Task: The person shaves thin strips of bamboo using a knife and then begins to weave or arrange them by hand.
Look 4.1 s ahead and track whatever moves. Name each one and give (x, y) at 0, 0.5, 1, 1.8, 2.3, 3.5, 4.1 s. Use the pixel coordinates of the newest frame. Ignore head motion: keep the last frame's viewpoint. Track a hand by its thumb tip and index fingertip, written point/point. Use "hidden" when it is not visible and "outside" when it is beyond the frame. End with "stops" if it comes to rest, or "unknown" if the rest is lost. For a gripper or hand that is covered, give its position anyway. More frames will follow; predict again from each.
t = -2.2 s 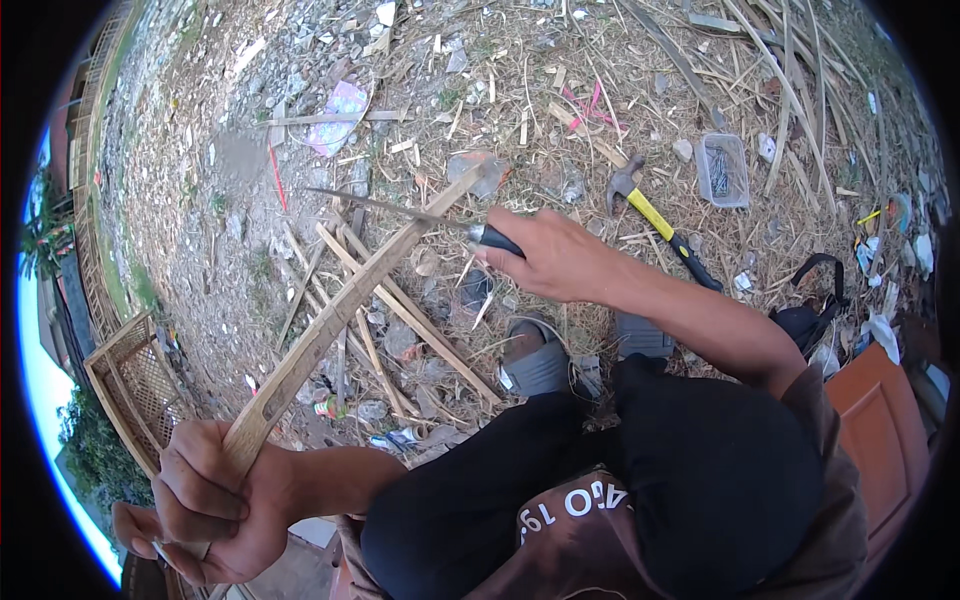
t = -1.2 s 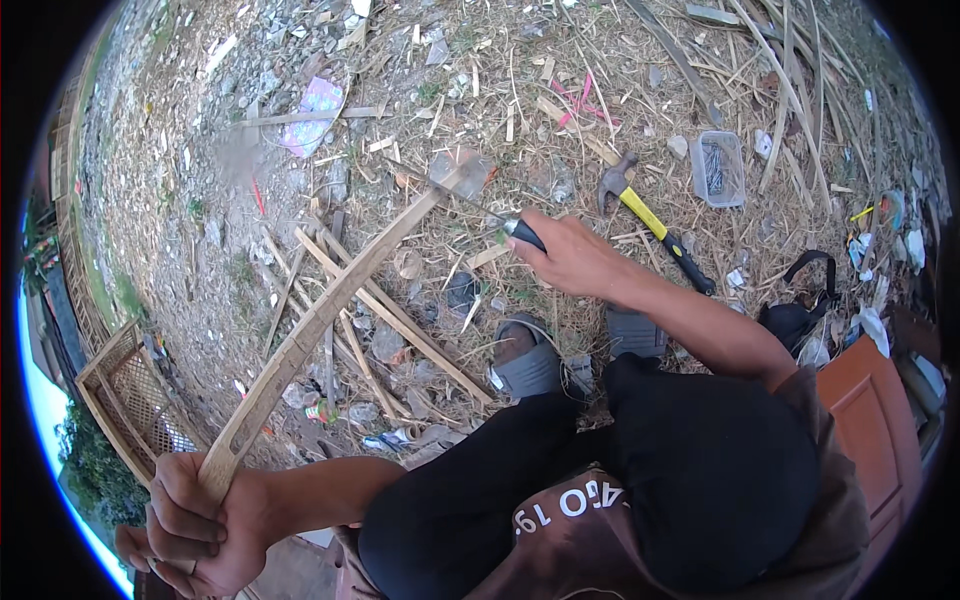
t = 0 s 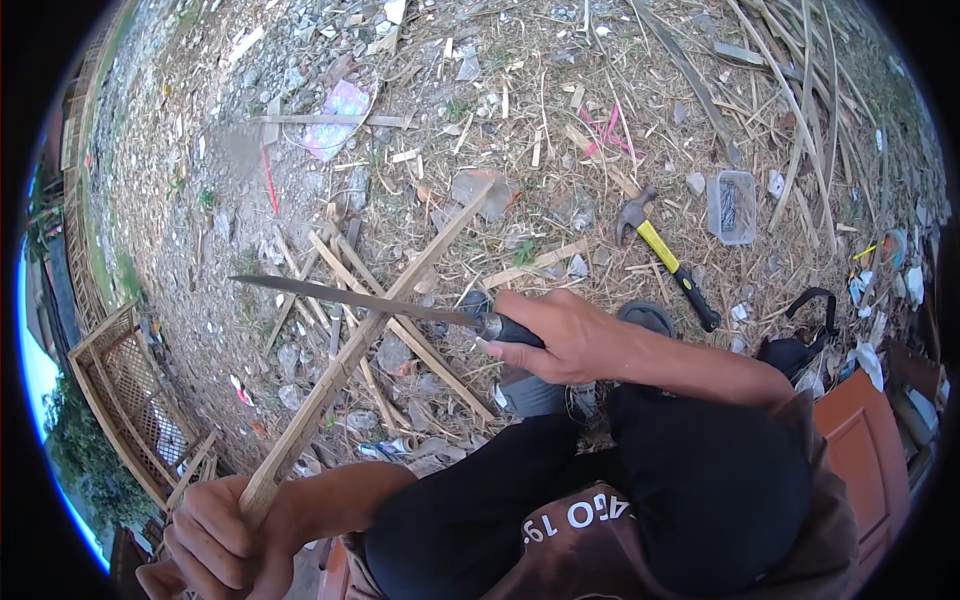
long knife with black handle: (398, 307) (445, 253) (438, 252) (459, 236) (422, 261) (429, 261) (416, 251)
pale shaved bamboo strip: (369, 330) (356, 330) (356, 348) (351, 337) (358, 335) (343, 316) (345, 315)
left hand: outside/(192, 591) (172, 578)/(163, 565) (181, 585)/(175, 576) (173, 582)/(160, 565) (171, 580)/(159, 560) (149, 544)/(167, 518) (150, 555)/(174, 535)
right hand: (505, 305)/(523, 293) (505, 291)/(523, 276) (501, 295)/(519, 277) (508, 271)/(525, 257) (502, 294)/(518, 279) (491, 314)/(511, 295) (484, 295)/(500, 275)

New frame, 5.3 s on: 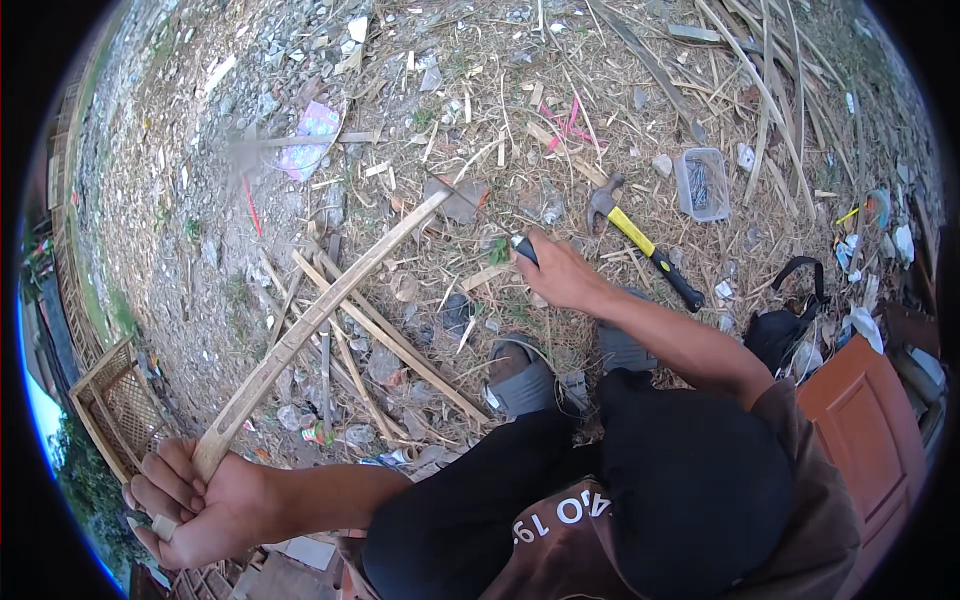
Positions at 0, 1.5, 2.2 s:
long knife with black handle: (514, 238) (752, 206) (727, 187)
pale shaved bamboo strip: (319, 310) (217, 251) (329, 350)
left hand: (141, 532)/(144, 503) (104, 524)/(126, 514) (167, 400)/(182, 407)
right hand: (511, 263)/(527, 256) (751, 268)/(767, 251) (553, 294)/(526, 239)

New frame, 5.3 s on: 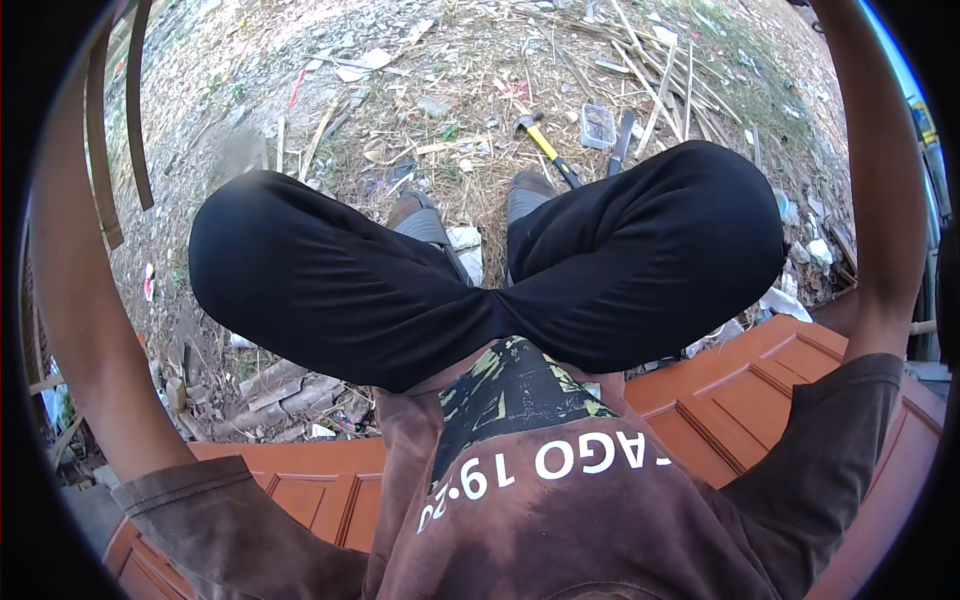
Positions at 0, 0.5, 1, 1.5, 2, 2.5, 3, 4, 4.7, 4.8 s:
pale shaved bamboo strip: hidden hidden hidden outside (522, 11) (450, 12) (470, 3) outside (464, 8) (475, 13)
frame of joined bamboo slats: (102, 135) (205, 68) (309, 34) (391, 23) (452, 125) (472, 120) (503, 84) (491, 85) (493, 122) (495, 125)

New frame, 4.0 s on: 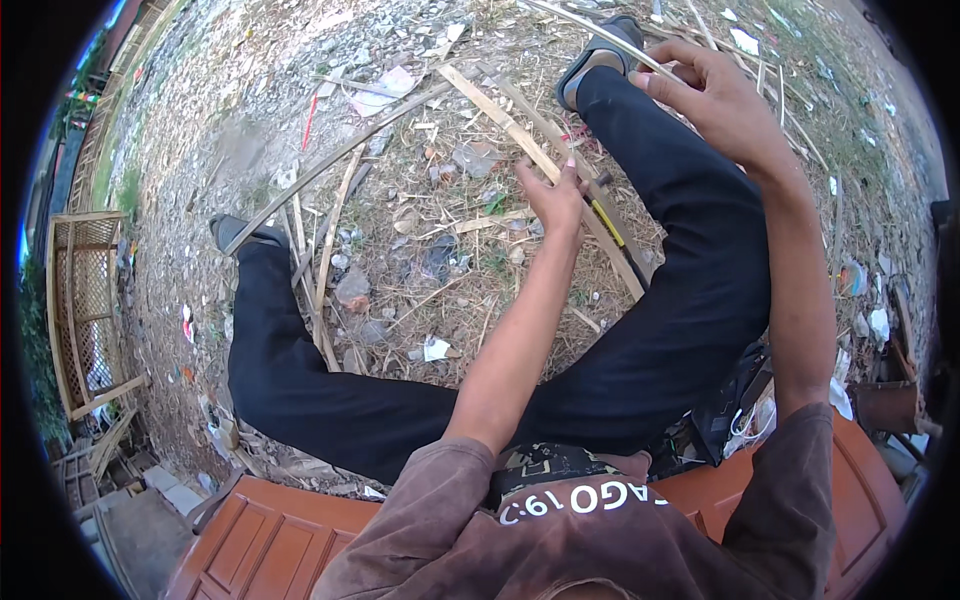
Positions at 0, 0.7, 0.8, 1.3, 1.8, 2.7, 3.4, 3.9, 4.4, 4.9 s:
pale shaved bamboo strip: (593, 27) (501, 52) (518, 58) (507, 76) (488, 181) (498, 195) (504, 154) (624, 54) (643, 82) (524, 111)
frame of joined bamboo slats: (547, 165) (551, 206) (554, 211) (554, 211) (543, 203) (553, 207) (531, 190) (498, 82) outside (442, 111)
left hand: (572, 158)/(541, 154) (564, 215)/(555, 219) (542, 217)/(535, 225) (451, 197)/(434, 173) (448, 197)/(440, 194) (456, 164)/(448, 163) (451, 183)/(441, 169) (376, 36)/(372, 33) outside (467, 199)/(468, 182)
right hand: (644, 77)/(649, 68) (635, 126)/(641, 115) (645, 133)/(652, 125) (598, 156)/(603, 147) (549, 242)/(556, 228) (547, 262)/(560, 262) (570, 228)/(582, 225) (632, 139)/(626, 144) (634, 147)/(626, 151) (578, 220)/(588, 213)

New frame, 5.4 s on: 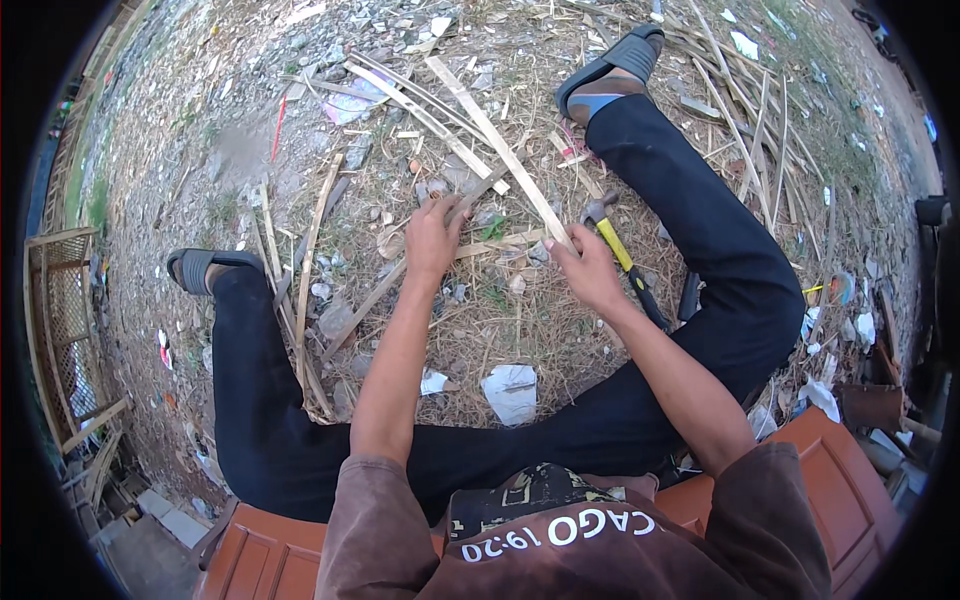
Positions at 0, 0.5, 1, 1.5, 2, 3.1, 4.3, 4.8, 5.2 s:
pale shaved bamboo strip: (502, 150) (452, 65) (372, 158) (384, 125) (390, 127) (400, 129) (407, 137) (428, 123) (406, 142)
frame of joined bamboo slats: (430, 123) (453, 123) (453, 123) (453, 123) (398, 96) (421, 101) (411, 99) (427, 111) (434, 109)
left hand: (460, 210)/(450, 196) (446, 105)/(426, 79) (361, 154)/(382, 145) (389, 142)/(367, 111) (459, 220)/(449, 203) (460, 206)/(462, 189) (447, 158)/(424, 154) (448, 168)/(423, 158) (438, 168)/(421, 160)
right hand: (545, 249)/(558, 239) (421, 263)/(425, 254) (497, 179)/(486, 180) (434, 186)/(447, 186) (459, 184)/(472, 174) (503, 158)/(503, 141) (501, 147)/(506, 144) (503, 148)/(513, 142) (526, 145)/(536, 140)

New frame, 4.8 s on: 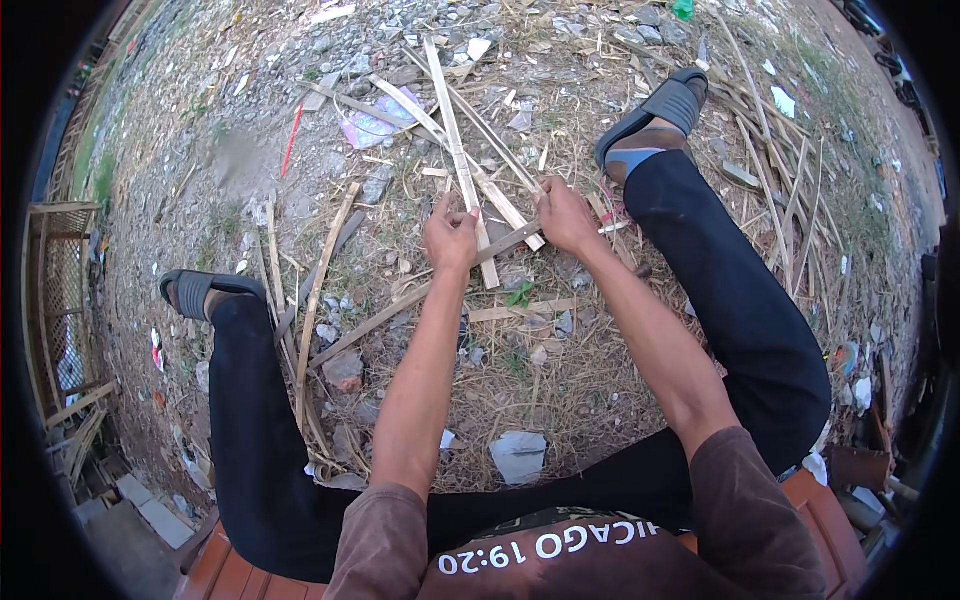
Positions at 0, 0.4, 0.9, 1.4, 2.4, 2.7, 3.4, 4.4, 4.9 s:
pale shaved bamboo strip: (458, 157) (432, 176) (436, 180) (444, 177) (464, 163) (455, 169) (458, 154) (472, 152) (471, 152)
frame of joined bamboo slats: (473, 168) (476, 162) (478, 165) (475, 159) (500, 144) stops
left hand: (475, 212)/(448, 195) (464, 211)/(446, 198) (465, 221)/(443, 208) (469, 217)/(442, 201) (471, 208)/(449, 181) (473, 205)/(451, 187) (480, 189)/(461, 178) (500, 234)/(491, 212) (501, 249)/(504, 239)
right hand: (538, 198)/(548, 191) (562, 198)/(572, 192) (549, 207)/(561, 188) (516, 219)/(532, 206) (519, 211)/(535, 199) (518, 208)/(534, 202) (538, 223)/(547, 211) (538, 224)/(550, 214) (558, 235)/(557, 216)

